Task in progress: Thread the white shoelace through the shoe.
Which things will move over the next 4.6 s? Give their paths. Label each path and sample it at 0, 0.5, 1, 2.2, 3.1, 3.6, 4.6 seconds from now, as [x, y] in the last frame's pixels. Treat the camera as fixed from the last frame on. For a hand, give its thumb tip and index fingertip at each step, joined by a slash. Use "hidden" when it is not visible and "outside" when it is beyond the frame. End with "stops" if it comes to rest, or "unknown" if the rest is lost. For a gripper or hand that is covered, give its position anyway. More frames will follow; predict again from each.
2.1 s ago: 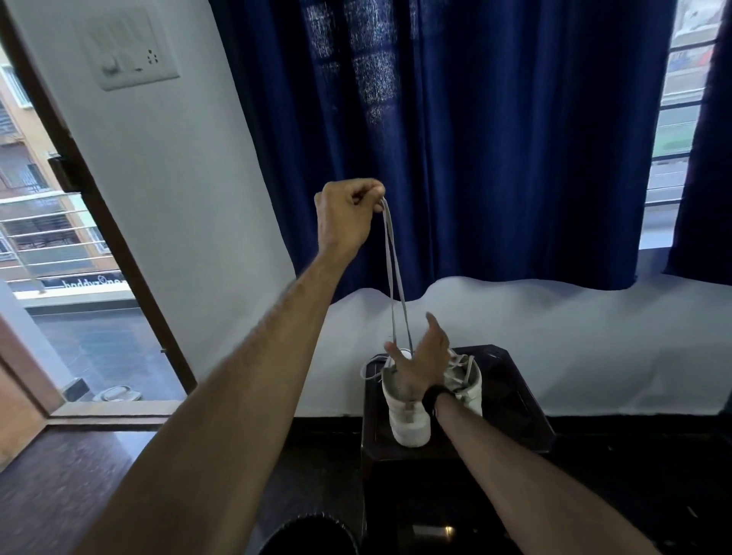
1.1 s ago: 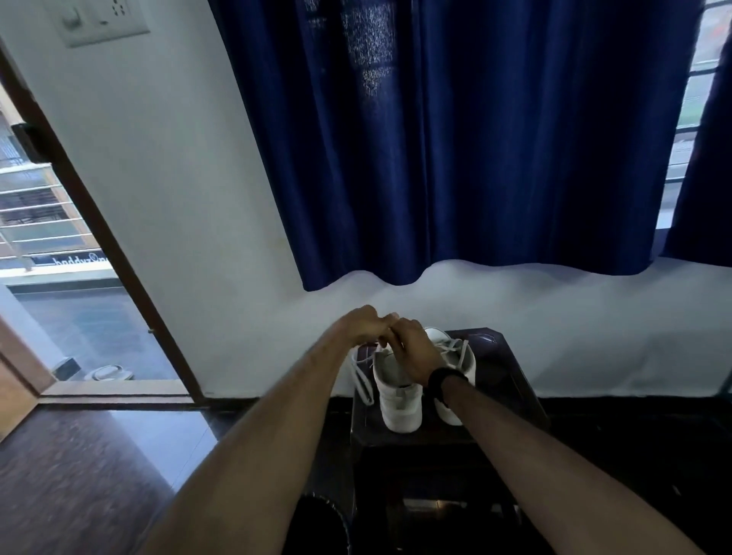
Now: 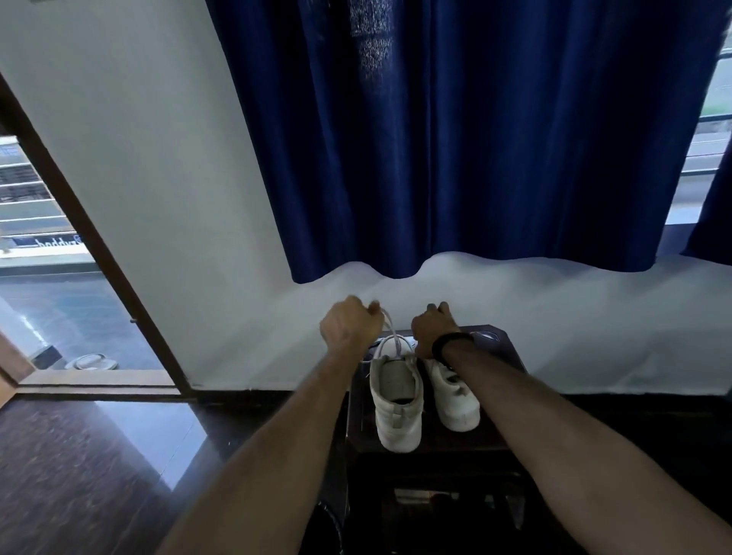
white shoelace: [388, 327] [373, 359] [372, 359] [371, 336] [379, 309] [360, 370] [359, 369]
white sneaker, partly laced: [396, 395] [394, 394] [380, 401] stops
left hand: [374, 301]/[356, 312] [373, 376]/[370, 375] [365, 378]/[367, 375] [373, 378]/[371, 381] [370, 252]/[371, 273] [371, 340]/[354, 338] [357, 381]/[354, 382]
right hand: [419, 344]/[423, 332] [411, 335]/[414, 334] [401, 333]/[399, 325] [398, 314]/[383, 310] [398, 386]/[394, 373] [406, 353]/[409, 354] [393, 336]/[406, 340]

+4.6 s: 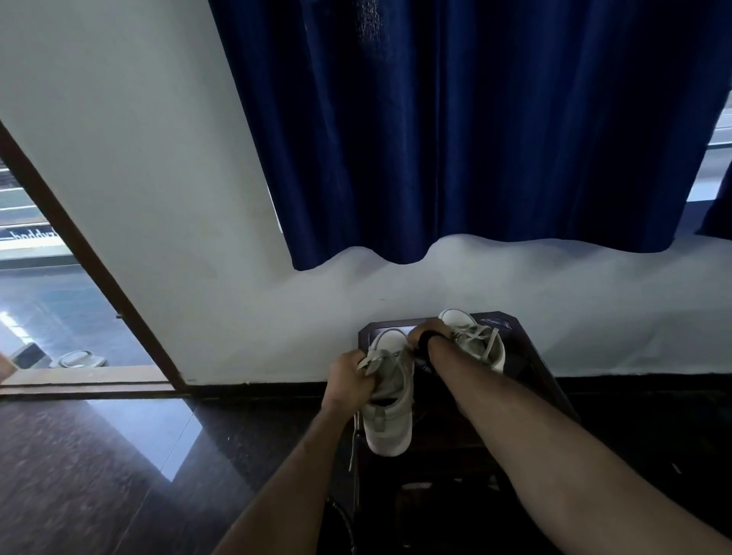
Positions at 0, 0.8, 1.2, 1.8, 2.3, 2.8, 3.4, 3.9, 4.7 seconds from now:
white shoelace: [368, 363] [385, 348] [374, 364] [384, 317] [404, 287] [412, 275] [405, 257] [416, 243] [368, 387]
white sneaker, partly laced: [389, 395] [391, 388] [392, 427] [413, 478] [430, 468] [445, 463] [448, 462] [476, 486] [492, 524]
left hand: [367, 376]/[366, 378] [382, 380]/[377, 382] [389, 369]/[375, 383] [379, 275]/[358, 280] [390, 217]/[375, 233] [395, 183]/[383, 202] [391, 143]/[372, 173] [412, 144]/[386, 168] [393, 275]/[380, 276]
right hand: [402, 327]/[414, 331] [396, 318]/[393, 315] [397, 339]/[393, 337] [414, 377]/[422, 354] [427, 377]/[432, 359] [386, 388]/[404, 360] [390, 386]/[394, 341] [401, 344]/[430, 313] [420, 319]/[416, 332]

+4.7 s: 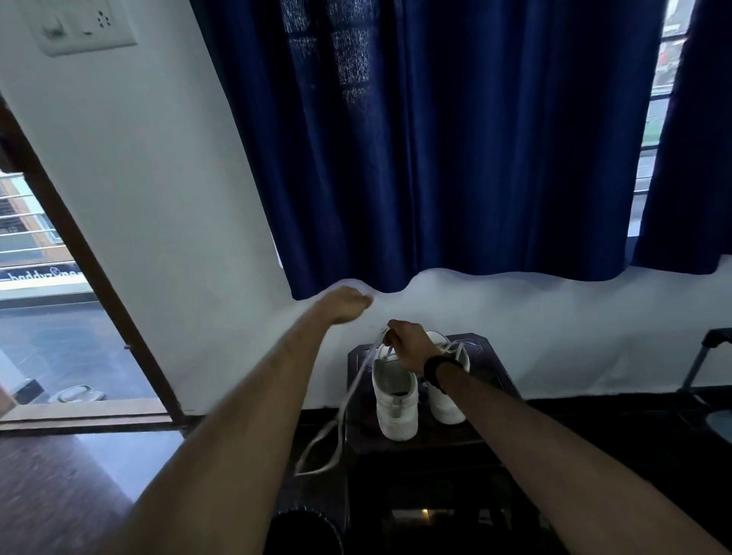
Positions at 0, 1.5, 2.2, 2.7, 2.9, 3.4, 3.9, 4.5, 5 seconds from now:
white shoelace: [352, 391] [386, 274] [409, 285] [400, 257] [393, 217] [389, 206] [386, 195] [384, 288] [377, 442]
left hand: [370, 296]/[361, 298] [387, 219]/[379, 234] [364, 195]/[369, 211] [352, 120]/[345, 131] [355, 53]/[348, 72] outside/[352, 0] outside [305, 83]/[322, 96] [357, 330]/[332, 325]
right hand: [396, 334]/[391, 344] [370, 263]/[365, 260] [398, 202]/[389, 230] [388, 194]/[371, 216] [378, 119]/[359, 139] [374, 48]/[358, 58] [378, 2]/[370, 13] [380, 115]/[385, 133] [443, 359]/[455, 351]

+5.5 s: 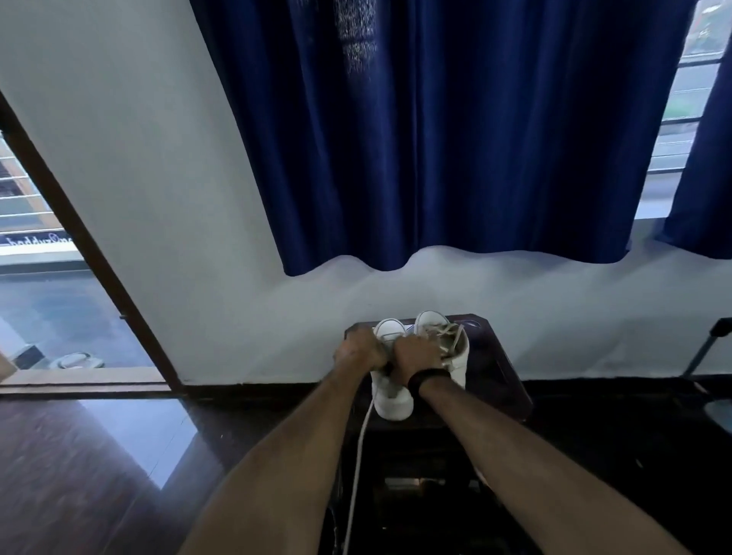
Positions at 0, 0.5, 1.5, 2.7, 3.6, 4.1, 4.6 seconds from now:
white shoelace: [367, 419] [411, 395] [401, 326] [381, 355] [380, 354] [376, 348] [375, 350]
left hand: [384, 359]/[373, 345] [387, 328]/[387, 334] [386, 318]/[384, 335] [368, 338]/[368, 352] [363, 341]/[375, 350] [362, 336]/[369, 355] [370, 341]/[375, 352]
right hand: [393, 357]/[399, 352] [407, 298]/[397, 311] [429, 313]/[420, 320] [386, 334]/[380, 338] stops

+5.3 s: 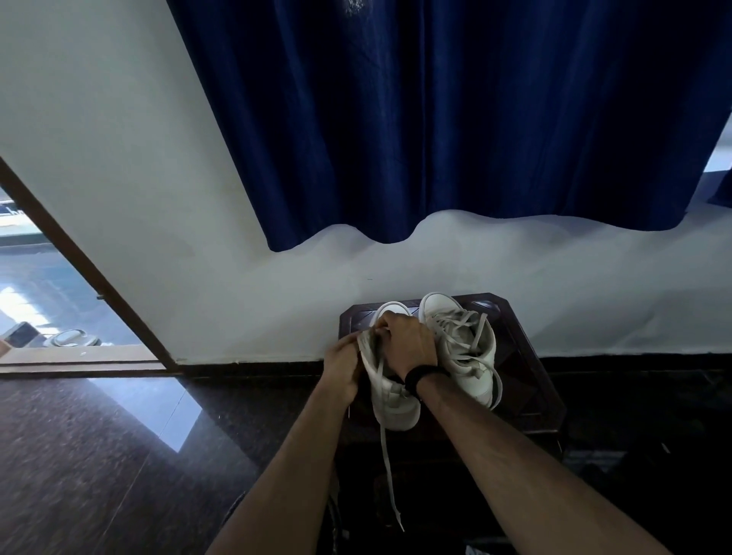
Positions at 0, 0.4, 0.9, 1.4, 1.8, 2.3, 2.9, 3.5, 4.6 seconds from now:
white shoelace: [374, 349] [356, 326] [359, 328] [379, 374] [398, 336] [405, 336] [395, 334] [349, 319] [375, 346]
left hand: [368, 344]/[373, 341] [324, 301]/[328, 300] [322, 318]/[330, 327] [369, 333]/[383, 335] [377, 342]/[377, 344] [373, 333]/[369, 339] [374, 338]/[371, 343] [298, 300]/[308, 297] [357, 338]/[361, 332]
right hand: [384, 327]/[380, 330] [356, 350]/[381, 333] [365, 357]/[387, 357] [370, 356]/[387, 351] [439, 343]/[438, 333] [435, 369]/[435, 345] [410, 325]/[434, 355] [407, 349]/[417, 336] [454, 363]/[451, 344]

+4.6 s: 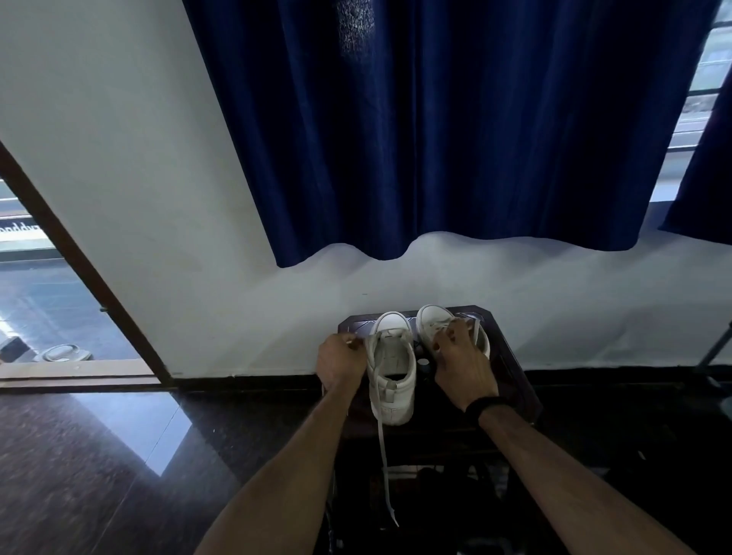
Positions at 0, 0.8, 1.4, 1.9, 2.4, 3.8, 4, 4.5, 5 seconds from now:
white shoelace: [372, 349] [368, 333] [360, 341] [376, 342] [386, 321] [341, 369] [338, 371] [341, 368] [342, 365]
white sneaker, fully laced: [453, 349] [469, 356] stops
left hand: [356, 341]/[359, 337] [347, 333]/[354, 335] [343, 351]/[346, 365] [369, 353]/[370, 326] [329, 308]/[326, 303] [380, 328]/[385, 317] [377, 329]/[380, 323] [392, 342]/[394, 346] [397, 340]/[397, 347]
right hand: [442, 363]/[440, 346] [410, 361]/[410, 347] [378, 359]/[397, 365] [389, 317]/[389, 341] [423, 285]/[419, 307] [412, 343]/[404, 339] [417, 344]/[408, 337] [415, 347]/[406, 339] [418, 346]/[412, 338]

